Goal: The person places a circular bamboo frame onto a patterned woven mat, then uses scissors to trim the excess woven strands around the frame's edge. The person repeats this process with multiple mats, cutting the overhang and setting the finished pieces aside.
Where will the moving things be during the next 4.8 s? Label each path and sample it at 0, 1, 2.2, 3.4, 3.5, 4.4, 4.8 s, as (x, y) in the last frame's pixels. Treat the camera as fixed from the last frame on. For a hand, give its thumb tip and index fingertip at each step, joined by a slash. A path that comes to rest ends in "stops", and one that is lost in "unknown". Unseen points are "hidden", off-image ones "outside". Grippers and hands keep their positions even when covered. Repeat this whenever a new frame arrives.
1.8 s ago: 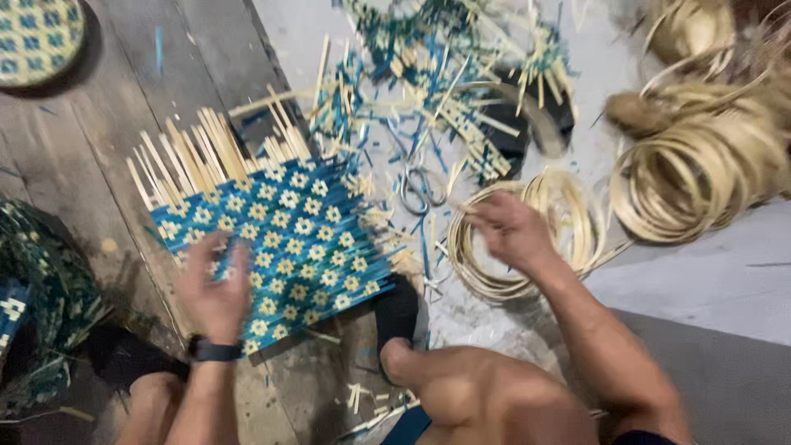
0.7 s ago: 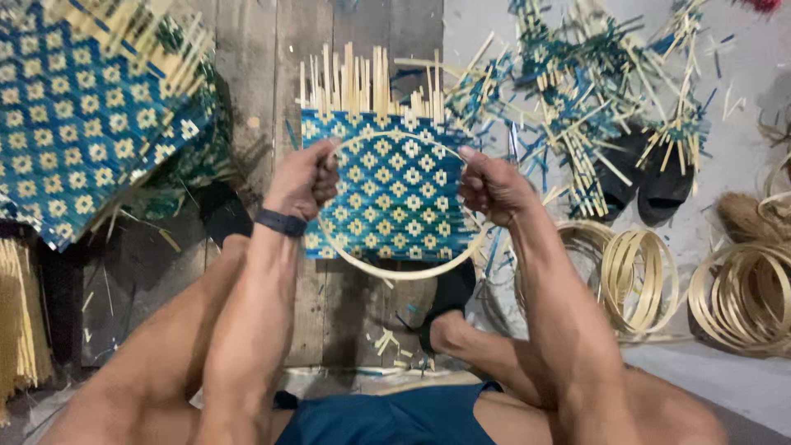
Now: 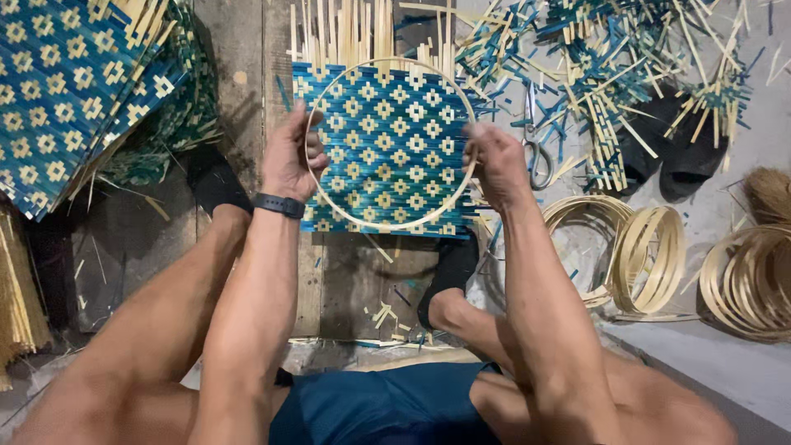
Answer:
blue and cream patterned woven mat: (384, 148) (384, 148) (396, 144) (390, 162) (389, 165) (385, 172) (385, 176)
circular bamboo frame: (391, 143) (384, 165) (394, 161) (388, 168) (389, 169) (386, 177) (388, 179)
left hand: (302, 110)/(311, 122) (322, 159)/(316, 157) (381, 103)/(381, 94) (383, 107)/(376, 122) (385, 106)/(374, 123) (336, 125)/(335, 147) (338, 122)/(335, 146)
right hand: (481, 131)/(477, 139) (443, 160)/(448, 157) (363, 221)/(361, 177) (417, 113)/(420, 111) (421, 123)/(429, 124) (343, 113)/(369, 121) (360, 104)/(374, 112)

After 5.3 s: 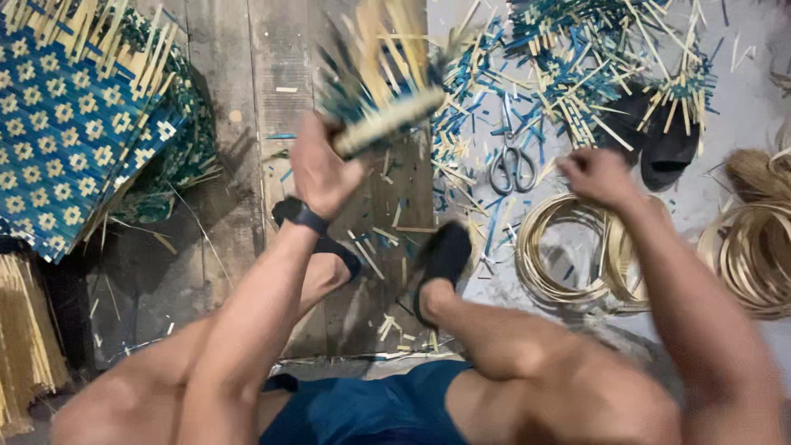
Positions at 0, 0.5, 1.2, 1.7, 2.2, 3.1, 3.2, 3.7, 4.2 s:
blue and cream patterned woven mat: (381, 93) (378, 177) (391, 178) (395, 190) (393, 203) (374, 198) (373, 200) (373, 201) (375, 195)
circular bamboo frame: (388, 121) (366, 189) (380, 178) (388, 188) (393, 193) stops
large metal scissors: (509, 151) (519, 158) (499, 194) (456, 187) (465, 183) (452, 174) (449, 171) (444, 171) (439, 163)
round wooden mold with handle: hidden (366, 186) (380, 175) (388, 187) (393, 192) stops
left hand: (363, 162)/(335, 140) (348, 201)/(319, 192) (399, 201)/(365, 143) (403, 210)/(378, 155) (401, 217)/(398, 158) (425, 194)/(377, 168) (420, 183)/(374, 174) (428, 207)/(402, 173) (422, 215)/(397, 165)
right hand: (554, 163)/(565, 170) (506, 187)/(530, 174) (489, 204)/(503, 204) (462, 199)/(479, 195) (472, 190)/(483, 182) (472, 183)/(484, 168) (465, 185)/(481, 165) (459, 180)/(473, 167) (455, 175)/(467, 157)

